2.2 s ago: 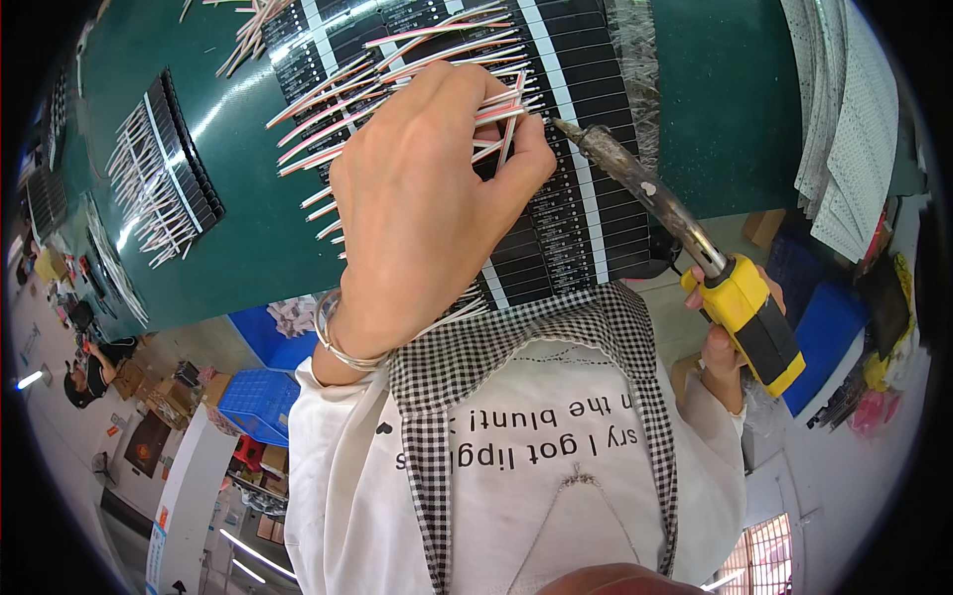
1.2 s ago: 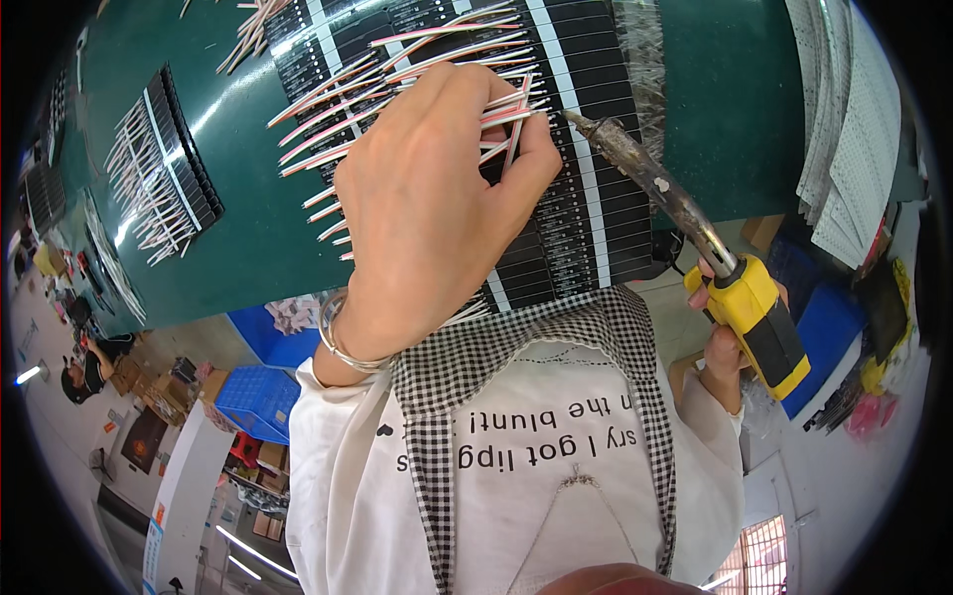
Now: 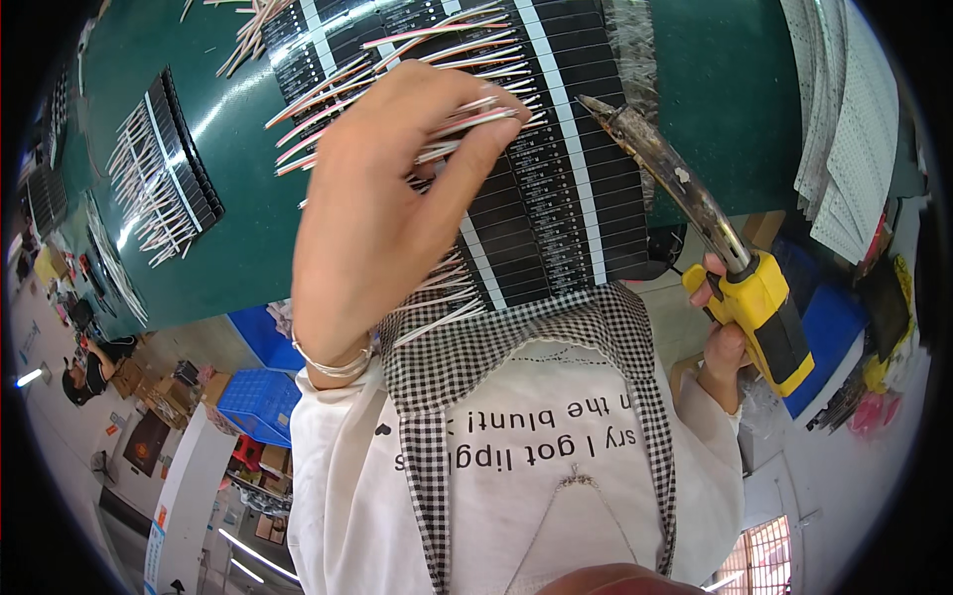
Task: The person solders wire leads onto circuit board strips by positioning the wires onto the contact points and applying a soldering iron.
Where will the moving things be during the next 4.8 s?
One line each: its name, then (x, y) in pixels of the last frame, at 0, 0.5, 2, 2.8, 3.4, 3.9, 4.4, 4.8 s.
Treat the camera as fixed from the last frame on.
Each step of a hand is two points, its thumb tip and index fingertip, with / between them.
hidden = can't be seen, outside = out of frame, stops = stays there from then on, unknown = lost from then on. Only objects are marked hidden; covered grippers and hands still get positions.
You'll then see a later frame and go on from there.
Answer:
yellow and black soldering iron: (730, 256) (732, 258) (713, 274) (708, 271) (715, 274) (728, 269) (718, 278) (706, 288)
bunch of red and white wire leads: (457, 128) (424, 114) (486, 133) (494, 128) (490, 129) (483, 130) (492, 151) (497, 149)
left hand: (495, 125)/(500, 96) (503, 125)/(484, 81) (516, 146)/(493, 140) (510, 141)/(489, 134) (515, 141)/(492, 137) (523, 141)/(496, 122) (509, 162)/(503, 152) (514, 163)/(503, 150)
right hand: (708, 325)/(715, 267) (718, 321)/(704, 288) (692, 365)/(726, 276) (684, 358)/(728, 279) (689, 356)/(727, 272) (704, 339)/(713, 275) (687, 346)/(716, 284) (696, 376)/(710, 288)

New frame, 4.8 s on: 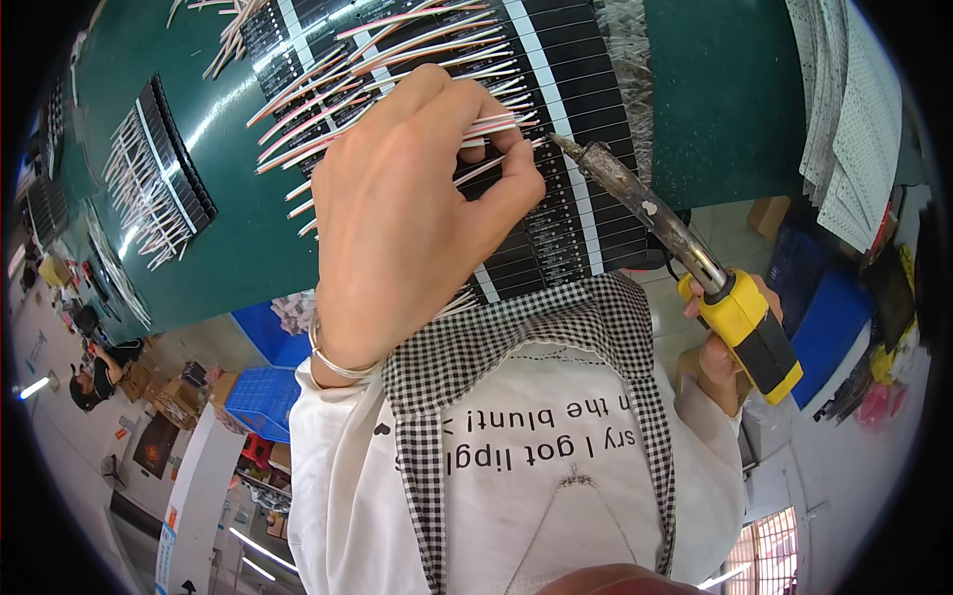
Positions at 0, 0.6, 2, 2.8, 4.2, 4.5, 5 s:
yellow and black soldering iron: (709, 277) (718, 276) (709, 275) (729, 264) (706, 288) (706, 287) (722, 282)
bunch of red and white wire leads: (481, 135) (482, 136) (483, 141) (462, 129) (488, 158) stops
left hand: (501, 149)/(488, 136) (499, 152)/(488, 137) (497, 150)/(493, 136) (500, 146)/(487, 102) (518, 160)/(504, 151) stops
right hand: (698, 369)/(713, 276) (691, 366)/(733, 273) (701, 368)/(714, 277) (697, 338)/(719, 272) (686, 372)/(721, 282) (688, 373)/(725, 282) (689, 358)/(727, 293)

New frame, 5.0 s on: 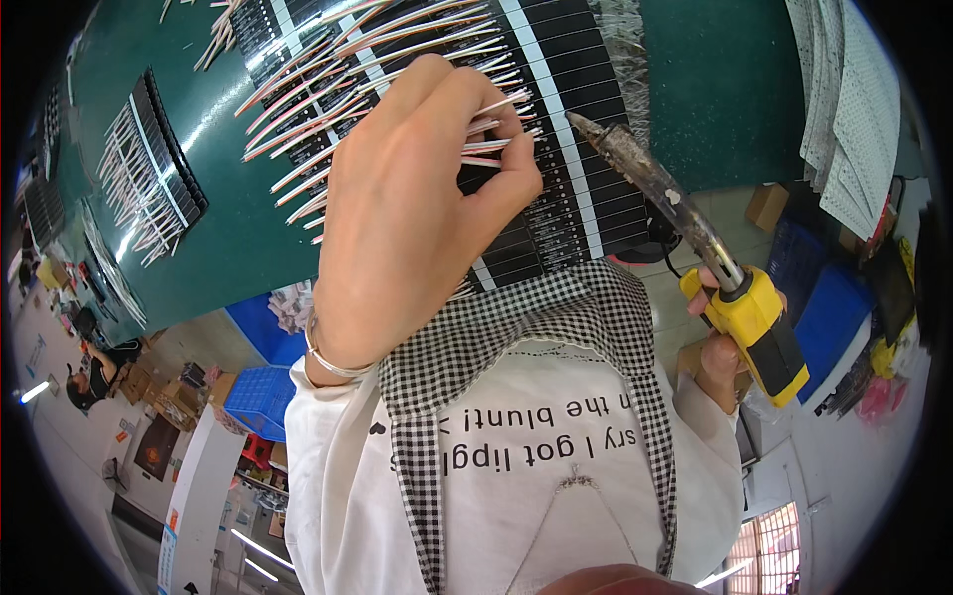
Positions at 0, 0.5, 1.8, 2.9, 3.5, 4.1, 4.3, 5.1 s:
left hand: (506, 139)/(497, 128) (513, 140)/(500, 121) (510, 135)/(491, 115) (512, 151)/(492, 142) (508, 150)/(488, 143) (502, 145)/(484, 141) stops
right hand: (690, 348)/(728, 280) (693, 339)/(723, 271) (705, 326)/(712, 273) (695, 379)/(722, 276) (684, 374)/(720, 277) (690, 374)/(720, 270) (687, 372)/(721, 270) (706, 331)/(711, 278)

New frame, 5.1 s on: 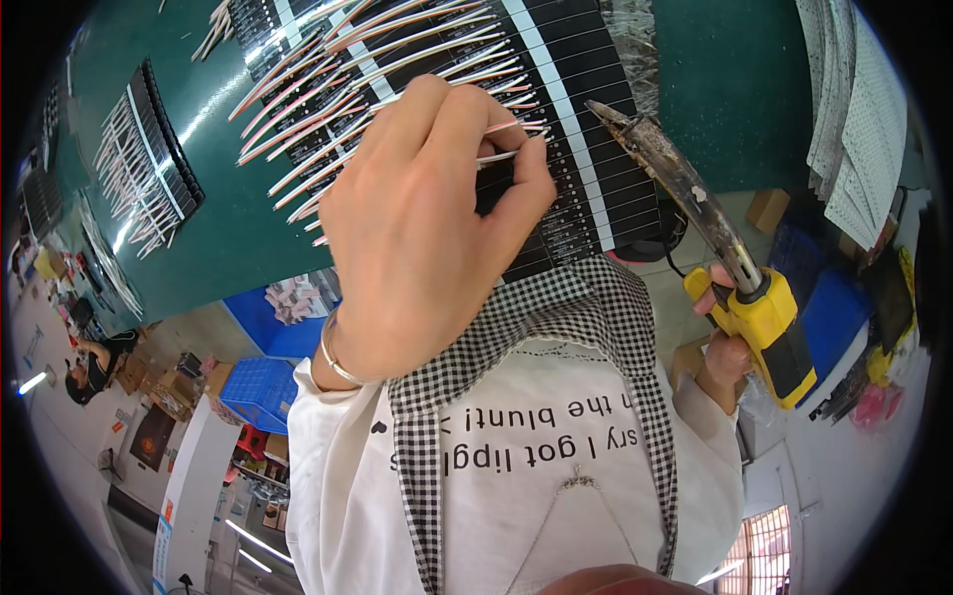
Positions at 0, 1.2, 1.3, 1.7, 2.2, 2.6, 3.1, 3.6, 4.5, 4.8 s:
yellow and black soldering iron: (737, 268) (722, 267) (719, 267) (718, 268) (731, 259) (733, 262) (731, 261) (717, 258) (706, 287) (726, 279)
bunch of red and white wire leads: (488, 149) (476, 147) (477, 145) (476, 145) (473, 140) (443, 131) (396, 133) (467, 168) (495, 181) (500, 181)
left hand: (511, 145)/(495, 139) (508, 136)/(493, 124) (508, 135)/(493, 125) (502, 132)/(489, 125) (502, 126)/(488, 123) (501, 122)/(481, 92) (434, 110)/(451, 101) (507, 154)/(497, 144) (523, 159)/(505, 161) (526, 160)/(509, 163)
right hand: (710, 336)/(717, 283) (693, 338)/(727, 271) (697, 358)/(730, 265) (695, 348)/(730, 267) (711, 333)/(720, 274) (712, 331)/(717, 276) (710, 326)/(717, 273) (685, 327)/(709, 269) (699, 368)/(712, 289) (696, 333)/(734, 285)

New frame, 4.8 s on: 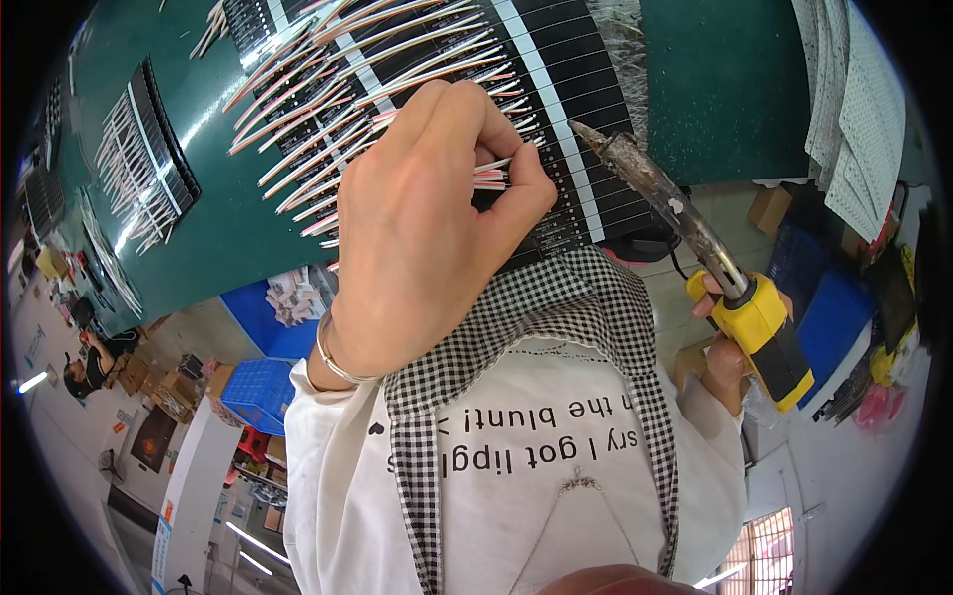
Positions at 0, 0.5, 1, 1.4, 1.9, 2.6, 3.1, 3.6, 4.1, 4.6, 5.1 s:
yellow and black soldering iron: (725, 275) (714, 280) (725, 275) (735, 264) (731, 257) (716, 259) (686, 282) (685, 286) (691, 289) (707, 282) (712, 276)
bunch of red and white wire leads: (487, 174) (492, 177) (495, 179) (422, 184) (305, 160) (409, 165) (429, 166) (435, 172) stops
black circuit board strip panel with white stripes: (515, 104) (515, 104) (515, 104) (461, 111) stops
left hand: (514, 153)/(496, 155) (516, 153)/(498, 155) (518, 158)/(498, 157) (471, 177)/(448, 154) (320, 154)/(351, 125) (450, 169)/(432, 163) (464, 165)/(441, 164) (469, 171)/(450, 164) (471, 172)/(454, 167) (473, 172)/(453, 170) (482, 177)/(463, 170)
right hand: (695, 331)/(734, 281) (699, 377)/(725, 270) (698, 350)/(736, 282) (709, 339)/(724, 277) (718, 328)/(700, 291) (695, 331)/(709, 270) (685, 368)/(696, 276) (681, 367)/(693, 287) (682, 373)/(702, 283) (677, 372)/(731, 277) (678, 349)/(719, 279)

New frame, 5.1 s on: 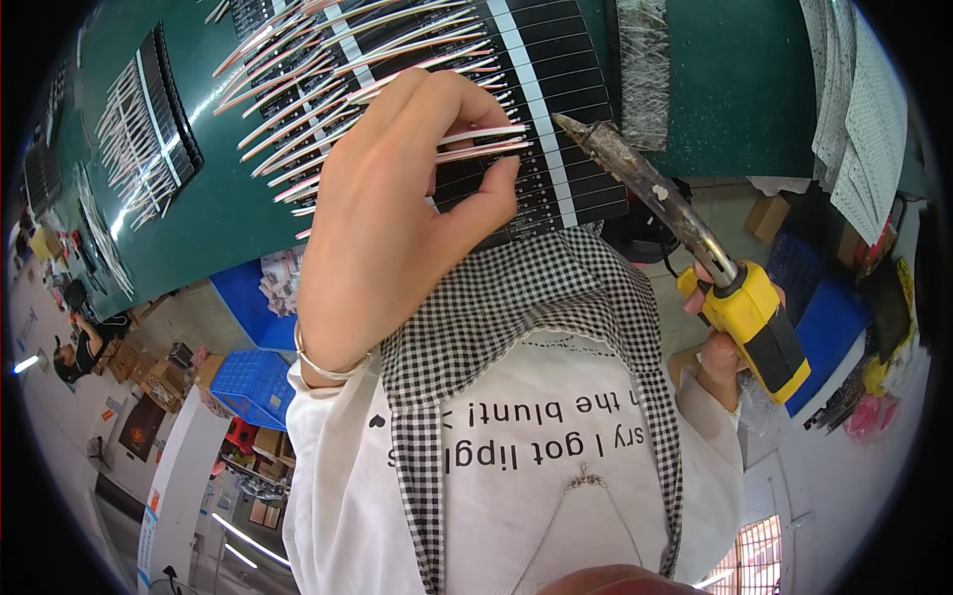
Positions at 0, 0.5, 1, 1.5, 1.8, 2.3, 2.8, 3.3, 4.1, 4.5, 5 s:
yellow and black soldering iron: (719, 268) (711, 266) (708, 269) (723, 272) (726, 269) (727, 267) (706, 289) (715, 292) (711, 284) (711, 282) (726, 278)
bunch of red and white wire leads: (459, 146) (456, 145) (457, 144) (453, 144) (451, 146) (458, 167) (472, 159) (481, 161) (473, 157) stops
left hand: (502, 149)/(485, 138) (493, 143)/(479, 136) (494, 144)/(480, 136) (492, 141)/(481, 136) (486, 144)/(476, 135) (476, 144)/(465, 129) (505, 159)/(495, 148) stops
right hand: (685, 341)/(726, 272) (684, 358)/(733, 262) (690, 370)/(720, 262) (685, 332)/(733, 276) (690, 345)/(733, 274) (686, 339)/(723, 274) (693, 380)/(712, 289) (699, 390)/(716, 290) (691, 383)/(722, 279) (700, 375)/(720, 283) (697, 351)/(738, 286)

